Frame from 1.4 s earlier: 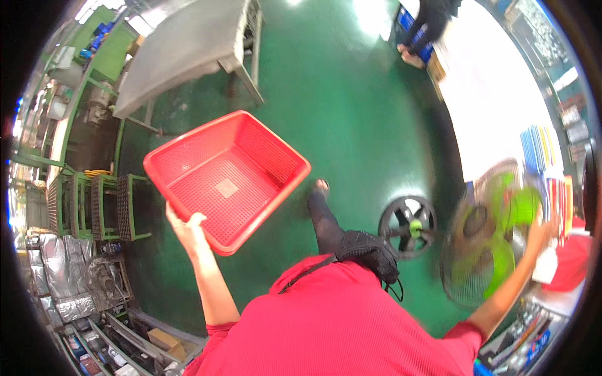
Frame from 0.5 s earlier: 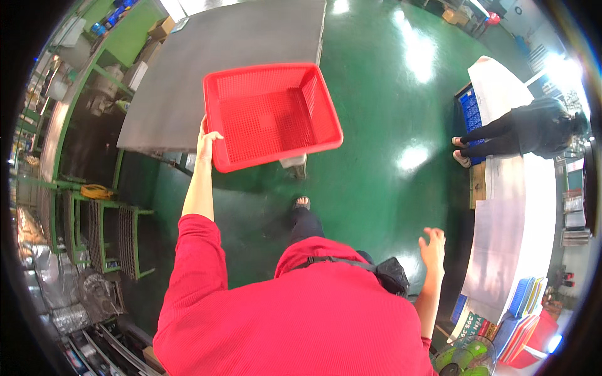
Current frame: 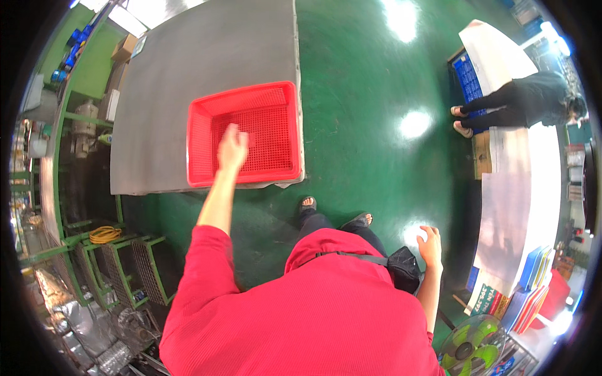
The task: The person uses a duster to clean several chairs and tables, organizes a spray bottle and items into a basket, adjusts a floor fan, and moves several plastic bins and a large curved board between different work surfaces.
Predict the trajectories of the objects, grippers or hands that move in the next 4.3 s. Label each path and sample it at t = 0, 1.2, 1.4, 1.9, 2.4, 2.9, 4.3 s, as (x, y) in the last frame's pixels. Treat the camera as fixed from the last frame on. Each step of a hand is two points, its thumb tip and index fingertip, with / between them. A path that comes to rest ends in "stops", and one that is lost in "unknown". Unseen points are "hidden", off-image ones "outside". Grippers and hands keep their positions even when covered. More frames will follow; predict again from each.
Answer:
yellow plastic basket: hidden (541, 270) (541, 270) (541, 270) (541, 270) (541, 270) (565, 269)
stack of small colored baskets: hidden (545, 270) (545, 270) (545, 270) (547, 267) (549, 268) (558, 303)
left hand: (247, 136)/(236, 127) (529, 189)/(534, 185) (543, 230)/(546, 230) (537, 266)/(541, 268) (538, 265)/(541, 268) (535, 273)/(539, 275) (567, 263)/(568, 261)
right hand: (421, 237)/(424, 228) (506, 264)/(508, 263) (524, 272)/(529, 271) (537, 274)/(546, 267) (539, 274)/(543, 271) (540, 276)/(545, 271) unknown

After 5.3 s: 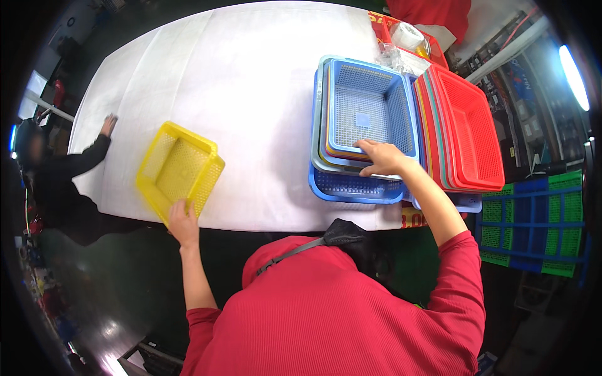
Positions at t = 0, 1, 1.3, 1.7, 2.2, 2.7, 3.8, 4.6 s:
yellow plastic basket: (180, 173) (178, 211) (178, 303) (203, 348) (198, 347) (200, 359) stops
light blue plastic basket: (373, 109) (385, 66) (238, 157) (180, 271) (182, 226) (177, 321) outside outside
left hand: (191, 202)/(184, 199) (220, 255)/(216, 245) (232, 317)/(223, 312) (237, 332)/(228, 333) (215, 327)/(209, 329) (205, 342)/(200, 349) (332, 363)/(331, 361) outside
right hand: (368, 168)/(362, 143) (373, 115)/(375, 102) (278, 195)/(270, 180) (188, 264)/(182, 257) (183, 232)/(179, 229) (184, 314)/(181, 313) outside outside

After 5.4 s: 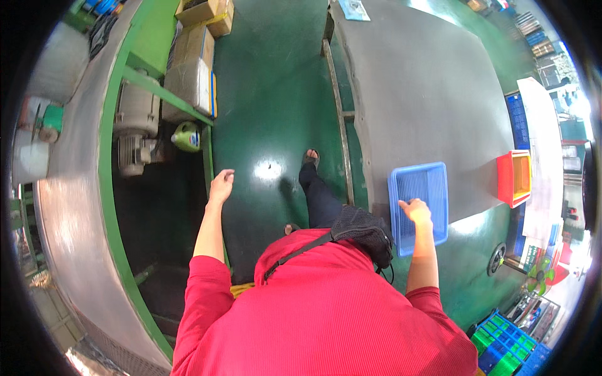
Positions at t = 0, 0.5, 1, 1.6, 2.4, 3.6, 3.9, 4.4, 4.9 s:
light blue plastic basket: (419, 207) (418, 183) stops
light blue plastic packet: (354, 8) (354, 8) (350, 8) (370, 8) stops
stack of black crates with pink paper: hidden hidden hidden hidden (424, 13) (424, 13) (410, 21) (389, 35) (368, 49)
left hand: (232, 178)/(232, 174) (238, 136)/(238, 139) (224, 50)/(220, 56) outside outside (450, 19)/(451, 24) stops
right hand: (400, 199)/(410, 199) (357, 43)/(361, 38) (346, 19)/(364, 10) outside (414, 7)/(423, 8) (408, 18)/(413, 17) (378, 69)/(377, 74) (372, 80)/(373, 85) (354, 53)/(356, 57)

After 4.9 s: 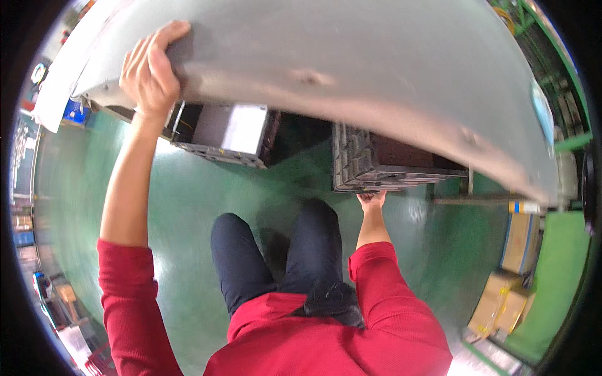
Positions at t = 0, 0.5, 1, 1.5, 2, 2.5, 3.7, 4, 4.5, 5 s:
stack of black crates with pink paper: (390, 162) (393, 215) (442, 216) (446, 219) (408, 237) stops
black crate with yellow stains: (226, 132) (226, 132) (226, 132) (226, 132) (226, 132) (224, 141) (472, 216) (470, 208) (470, 243) (470, 243)
left hand: (153, 51)/(177, 32) (133, 48)/(152, 27) (131, 41)/(146, 22) (158, 38)/(166, 25) (175, 25)/(185, 16) (150, 34)/(158, 24) (129, 35)/(144, 25) (125, 37)/(138, 23) (147, 28)/(149, 30) (142, 31)/(150, 18)
right hand: (384, 185)/(370, 186) (375, 262)/(363, 255) (413, 247)/(404, 240) (414, 261)/(405, 257) (232, 163)/(229, 145) (221, 178)/(219, 164) (485, 290)/(491, 283) (495, 287)/(501, 277) (271, 229)/(269, 220) (210, 286)/(207, 278)

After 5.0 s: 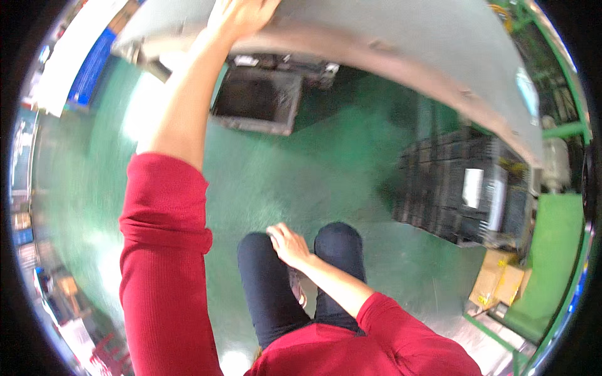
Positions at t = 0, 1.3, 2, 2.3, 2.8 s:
left hand: outside (423, 328)/(425, 323) outside outside outside
right hand: (275, 238)/(272, 230) outside outside outside outside

